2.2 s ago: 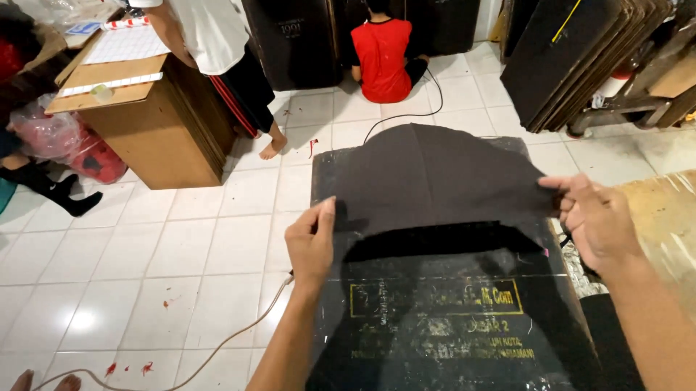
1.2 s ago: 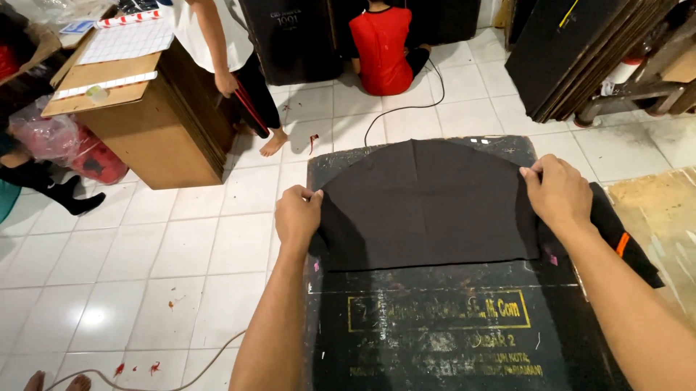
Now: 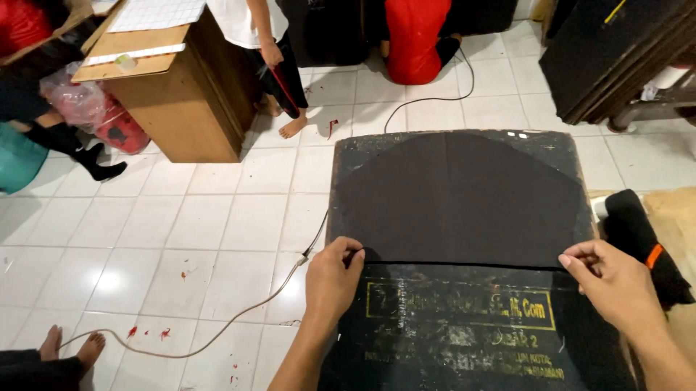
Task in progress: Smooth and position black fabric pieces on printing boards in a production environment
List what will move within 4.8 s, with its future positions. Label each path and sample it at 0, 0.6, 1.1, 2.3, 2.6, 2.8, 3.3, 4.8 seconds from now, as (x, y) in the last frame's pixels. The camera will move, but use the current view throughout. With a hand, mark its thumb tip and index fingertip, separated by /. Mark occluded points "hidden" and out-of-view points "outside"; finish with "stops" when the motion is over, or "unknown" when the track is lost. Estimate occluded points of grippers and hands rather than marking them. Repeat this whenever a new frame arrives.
black curved fabric piece: (457, 204) (453, 209) (452, 211) (455, 207) (456, 213) (459, 214) (456, 215) (457, 225)
left hand: (361, 252)/(361, 253) (358, 262)/(358, 264) (357, 264)/(359, 266) (459, 300)/(462, 251) (447, 328)/(451, 280) (415, 319)/(395, 259) (451, 272)/(420, 225) (409, 331)/(383, 283)
right hand: (566, 259)/(568, 264) (567, 276)/(567, 279) (565, 284)/(566, 284) (461, 269)/(456, 229) (474, 317)/(455, 272) (503, 326)/(492, 271) (440, 293)/(428, 245) (419, 335)/(408, 287)

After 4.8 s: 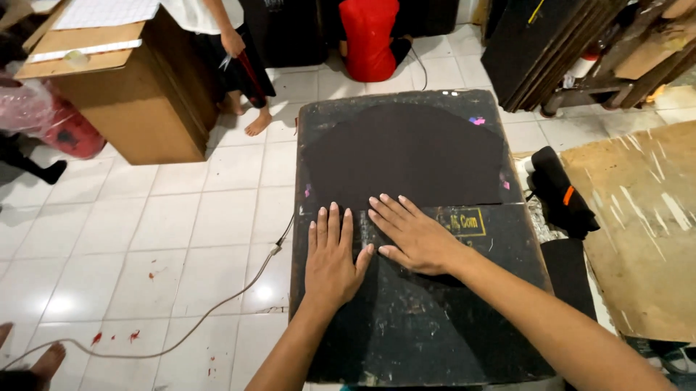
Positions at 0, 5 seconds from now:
left hand: (372, 249)/(348, 214) (337, 304)/(309, 281)

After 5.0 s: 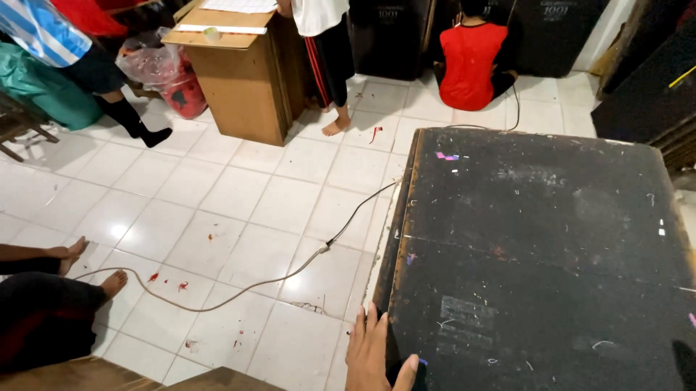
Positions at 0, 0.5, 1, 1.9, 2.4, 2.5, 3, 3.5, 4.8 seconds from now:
scuffed plain black printing board: (549, 261) (535, 256) (525, 267) (520, 271) (520, 272) (520, 271) (515, 272) (521, 273) (522, 272)
left hand: (416, 348)/(387, 310) (402, 346)/(375, 308) (392, 340)/(365, 306) (400, 318)/(370, 300) (541, 300)/(509, 237) (557, 309)/(535, 248) (543, 304)/(526, 260) (555, 336)/(522, 290) (564, 366)/(523, 326)

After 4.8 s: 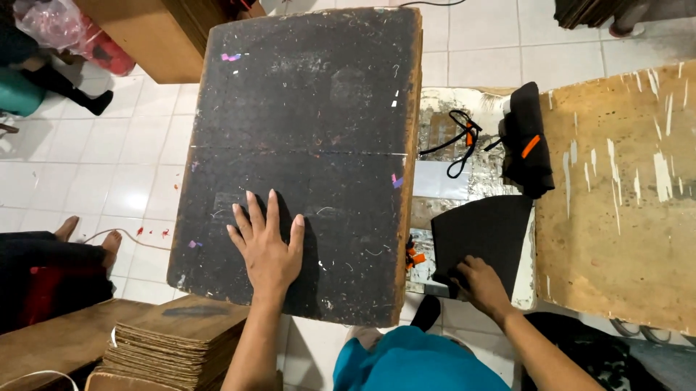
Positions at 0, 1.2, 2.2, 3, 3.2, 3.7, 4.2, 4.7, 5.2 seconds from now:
black curved fabric piece: (483, 239) (493, 194) (208, 253) (177, 144) (172, 137) (181, 143) outside (280, 82) (300, 87)
left hand: (301, 218)/(273, 195) (278, 241)/(268, 205) (161, 229)/(173, 231) (94, 68)/(99, 76) (138, 87)/(137, 87) (34, 73)/(40, 78) outside/(89, 18) (202, 106)/(204, 101) (216, 60)/(216, 55)
right hand: (454, 283)/(458, 273) (490, 190)/(500, 178) (224, 237)/(231, 223) unknown

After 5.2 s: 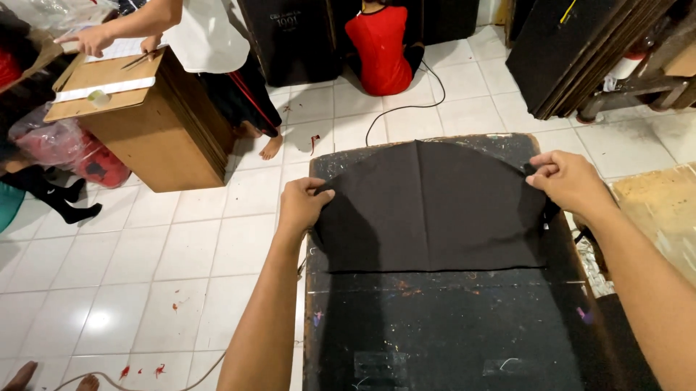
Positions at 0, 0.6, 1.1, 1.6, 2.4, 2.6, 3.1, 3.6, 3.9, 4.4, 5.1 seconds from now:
black curved fabric piece: (426, 211) (425, 213) (425, 213) (428, 212) (425, 215) (424, 218) (426, 222) (431, 221) (428, 216) (429, 219) (428, 231)
left hand: (331, 191)/(324, 184) (318, 195)/(315, 204) (333, 249)/(323, 233) (337, 269)/(338, 266) (334, 274)/(336, 272) (334, 277)/(336, 276) (335, 282)/(337, 280) (337, 282)/(337, 282) (389, 243)/(391, 223) (415, 322)/(434, 289) (409, 307)/(393, 252)
right hand: (529, 178)/(530, 164) (533, 178)/(532, 178) (535, 254)/(551, 257) (545, 256)/(547, 255) (545, 266)/(543, 269) (547, 270)/(544, 275) (548, 278)/(548, 278) (551, 275)/(553, 276) (480, 223)/(471, 213) (454, 304)/(423, 275) (463, 290)/(452, 241)

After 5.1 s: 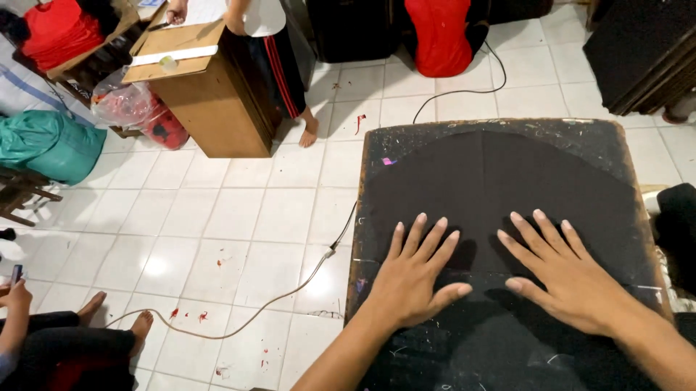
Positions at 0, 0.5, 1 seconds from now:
left hand: (459, 280)/(447, 226) (485, 235)/(458, 187) (484, 232)/(453, 190)
right hand: (515, 275)/(510, 223) (476, 257)/(465, 217) (467, 175)/(474, 142)

